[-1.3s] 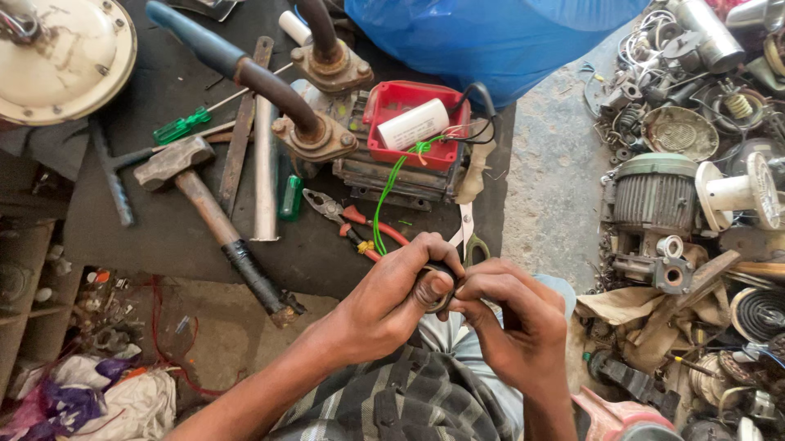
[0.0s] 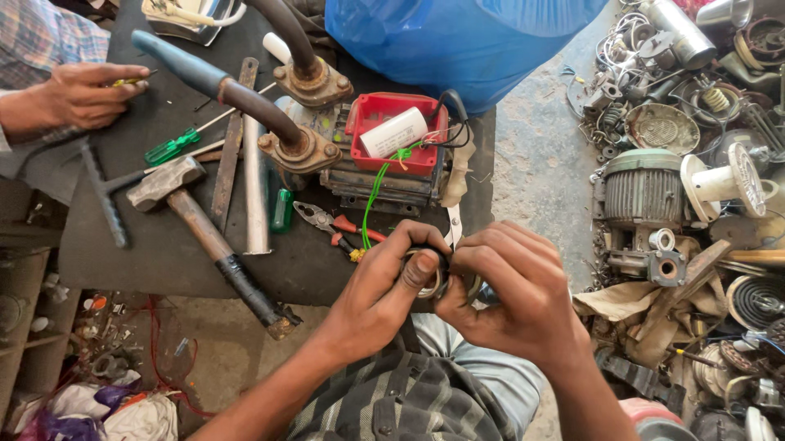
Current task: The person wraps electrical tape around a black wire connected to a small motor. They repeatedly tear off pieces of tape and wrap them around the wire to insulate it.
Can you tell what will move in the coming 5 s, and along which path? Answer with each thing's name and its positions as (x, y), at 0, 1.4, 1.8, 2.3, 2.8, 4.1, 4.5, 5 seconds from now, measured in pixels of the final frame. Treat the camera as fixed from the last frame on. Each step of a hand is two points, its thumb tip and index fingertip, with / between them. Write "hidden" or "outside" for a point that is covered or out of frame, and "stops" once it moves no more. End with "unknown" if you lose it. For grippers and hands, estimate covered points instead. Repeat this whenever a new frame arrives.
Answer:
black electrical tape roll: (427, 273) (430, 262) (423, 258) (415, 272) (412, 291) (399, 296) (392, 312) (383, 301)
strip of black tape: hidden hidden hidden hidden (455, 295) (441, 303) hidden hidden
left hand: (435, 254)/(439, 253) (438, 234)/(450, 242) (426, 235)/(441, 244) (420, 290)/(404, 277) (405, 318)/(380, 306) (415, 330)/(391, 297) (418, 344)/(414, 288) (405, 330)/(408, 280)
right hand: (452, 275)/(456, 262) (442, 264)/(485, 256) (449, 264)/(476, 237) (445, 279)/(466, 277) (483, 302)/(507, 300) (462, 314)/(489, 299) (432, 321)/(447, 274) (420, 314)/(421, 280)

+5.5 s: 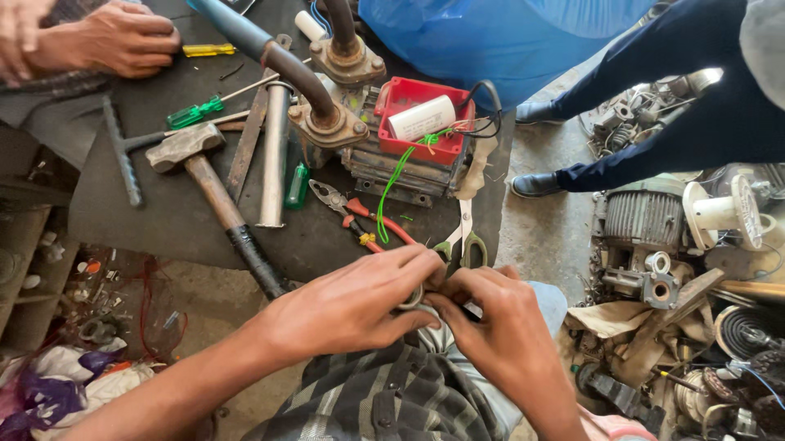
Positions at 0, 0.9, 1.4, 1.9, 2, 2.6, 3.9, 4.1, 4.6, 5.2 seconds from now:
black electrical tape roll: (410, 295) (408, 313) hidden hidden hidden hidden (324, 216) stops
strip of black tape: hidden hidden hidden hidden hidden hidden (440, 289) (441, 297) (444, 217) (446, 139)
left hand: (431, 330)/(433, 286) (427, 357)/(415, 332) (418, 337)/(420, 306) (386, 415)/(422, 413) outside/(375, 437) (350, 229)/(340, 186) (436, 305)/(433, 290) (429, 300)/(430, 279) (426, 232)/(425, 209) (434, 132)/(441, 112)
right hand: (435, 307)/(444, 296) (441, 338)/(438, 303) (446, 315)/(446, 301) (488, 417)/(474, 391) (514, 415)/(499, 399) (468, 333)/(468, 320) (456, 289)/(443, 249) (445, 296)/(441, 274) (459, 227)/(459, 218) (449, 151)/(460, 141)

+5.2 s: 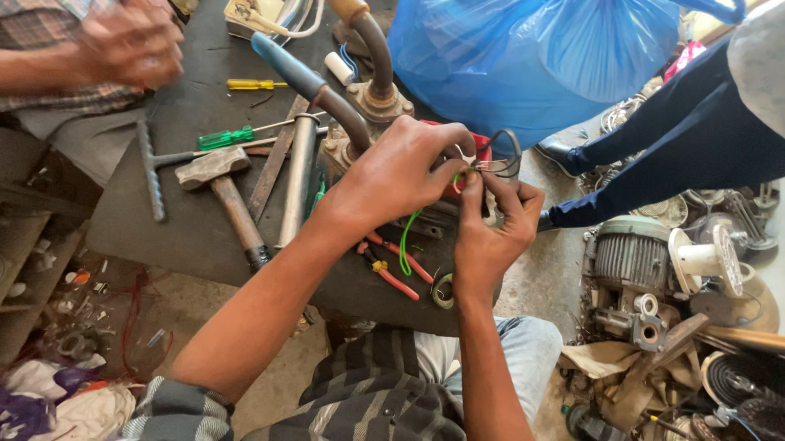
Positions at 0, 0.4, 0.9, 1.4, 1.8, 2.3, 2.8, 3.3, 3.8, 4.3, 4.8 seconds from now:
strip of black tape: (472, 169) (479, 176) (494, 185) (490, 187) (489, 178) (488, 169) (486, 168) (485, 167) (483, 166) (470, 155) (471, 156)
black wire: (516, 149) (520, 148) (525, 153) (515, 152) (514, 150) (506, 145) (500, 141) (474, 134) (495, 135) (492, 125) (497, 128)
left hand: (463, 162)/(471, 145) (474, 166)/(478, 156) (489, 190)/(487, 171) (475, 186)/(486, 171) (474, 175)/(468, 178) (474, 159)/(473, 155) (493, 138)/(479, 142) (469, 178)/(466, 150) (468, 173)/(470, 157) (459, 160)/(456, 150) (461, 164)/(461, 148)
right hand: (472, 180)/(483, 172) (478, 181)/(481, 175) (490, 194)/(497, 204) (522, 192)/(513, 184) (504, 194)/(509, 185) (494, 194)/(486, 188) (495, 179)/(490, 170) (485, 167)/(484, 159) (493, 184)/(506, 176) (472, 170)/(483, 160) (475, 169)/(482, 154)

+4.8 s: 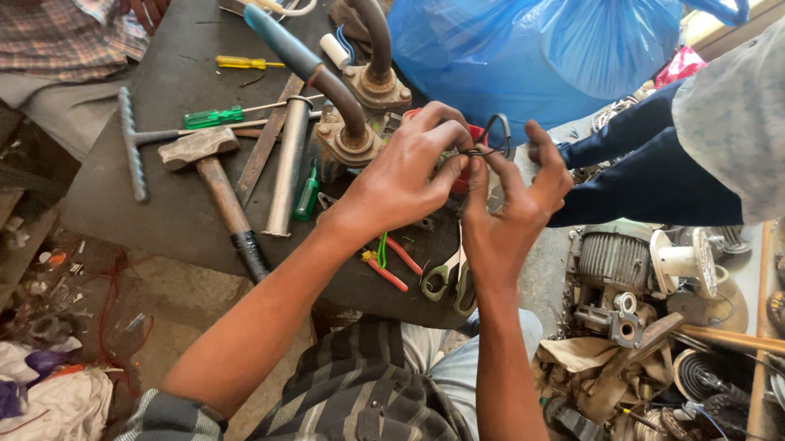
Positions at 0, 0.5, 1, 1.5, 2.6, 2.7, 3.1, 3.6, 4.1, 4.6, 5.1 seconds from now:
strip of black tape: (473, 153) (480, 160) (487, 169) (492, 177) (491, 184) (491, 182) (488, 181) (483, 184) (488, 169) (488, 155) (490, 158)
black wire: (504, 125) (511, 124) (516, 126) (511, 132) (520, 143) (520, 140) (528, 136) (522, 148) (520, 141) stops
left hand: (463, 161)/(463, 144) (469, 148)/(474, 141) (473, 156)/(472, 147) (487, 170)/(481, 154) (480, 182)/(486, 166) (481, 178)/(485, 165) (484, 164)/(483, 162) (467, 181)/(488, 174) (477, 169)/(479, 162) (483, 154)/(472, 143) (484, 149)/(474, 131)
right hand: (476, 166)/(485, 152) (481, 169)/(489, 174) (491, 180)/(500, 178) (494, 187)/(501, 180) (497, 192)/(500, 181) (496, 191)/(499, 180) (491, 198)/(495, 193) (486, 188)/(493, 183) (521, 176)/(560, 145) (514, 167)/(537, 142) (502, 167)/(541, 143)

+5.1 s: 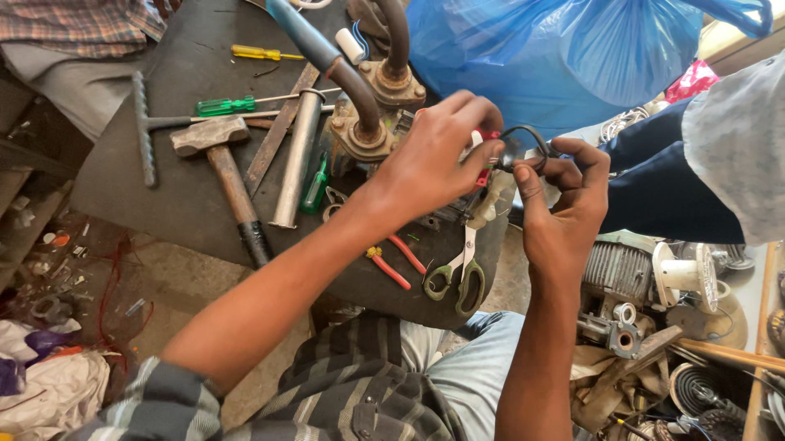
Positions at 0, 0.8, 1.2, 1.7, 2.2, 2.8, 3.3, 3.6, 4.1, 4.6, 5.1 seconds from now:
strip of black tape: (505, 158) (499, 164) (508, 170) (509, 172) (506, 182) (508, 176) (511, 170) (507, 177) hidden hidden hidden
left hand: (500, 148)/(491, 130) (491, 167)/(488, 157) (489, 178)/(493, 167) (501, 182)/(495, 172) (504, 171)/(491, 172) (475, 186)/(500, 179) (499, 170)/(485, 169) (501, 172)/(499, 165) (499, 166)/(502, 154) (484, 191)/(494, 184) (489, 191)/(485, 186)
right hand: (516, 168)/(557, 146) (491, 192)/(506, 179) (500, 182)/(520, 164) (508, 178)/(515, 185) (499, 194)/(496, 203) (502, 179)/(498, 183) (515, 190)/(528, 163) (506, 188)/(514, 173) (507, 187)/(515, 174) (528, 203)/(547, 186) (498, 206)/(519, 176)

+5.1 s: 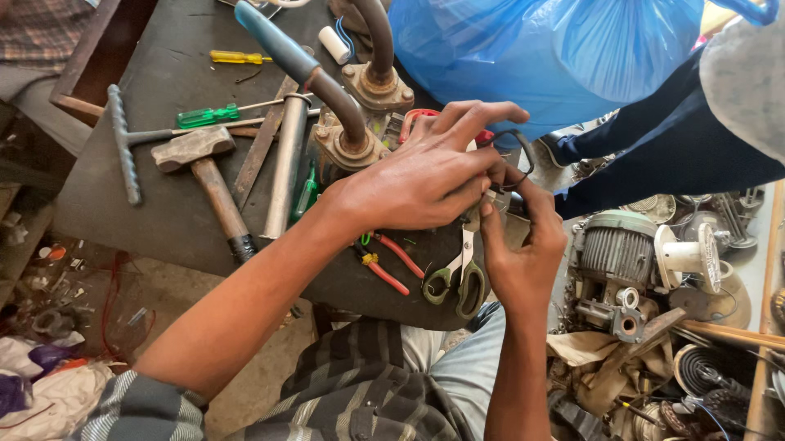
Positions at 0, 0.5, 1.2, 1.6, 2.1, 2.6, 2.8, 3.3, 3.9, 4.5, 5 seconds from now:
strip of black tape: hidden (497, 183) (486, 194) (475, 191) (488, 178) hidden hidden hidden hidden hidden hidden
left hand: (478, 190)/(473, 185) (489, 185)/(485, 179) (489, 191)/(484, 185) (460, 189)/(475, 184) (467, 186)/(468, 184) (492, 177)/(485, 176) (499, 162)/(500, 161) (474, 192)/(489, 177) (474, 181)/(487, 182) (486, 180)/(489, 179) (489, 197)/(494, 188)
right hand: (488, 204)/(508, 173) (490, 194)/(500, 192) (482, 204)/(481, 220) (473, 197)/(476, 207) (513, 188)/(521, 173) (493, 193)/(497, 180) (493, 188)/(500, 176) (493, 196)/(504, 185) (502, 196)/(495, 190) (512, 189)/(510, 186) (514, 175)/(519, 169)

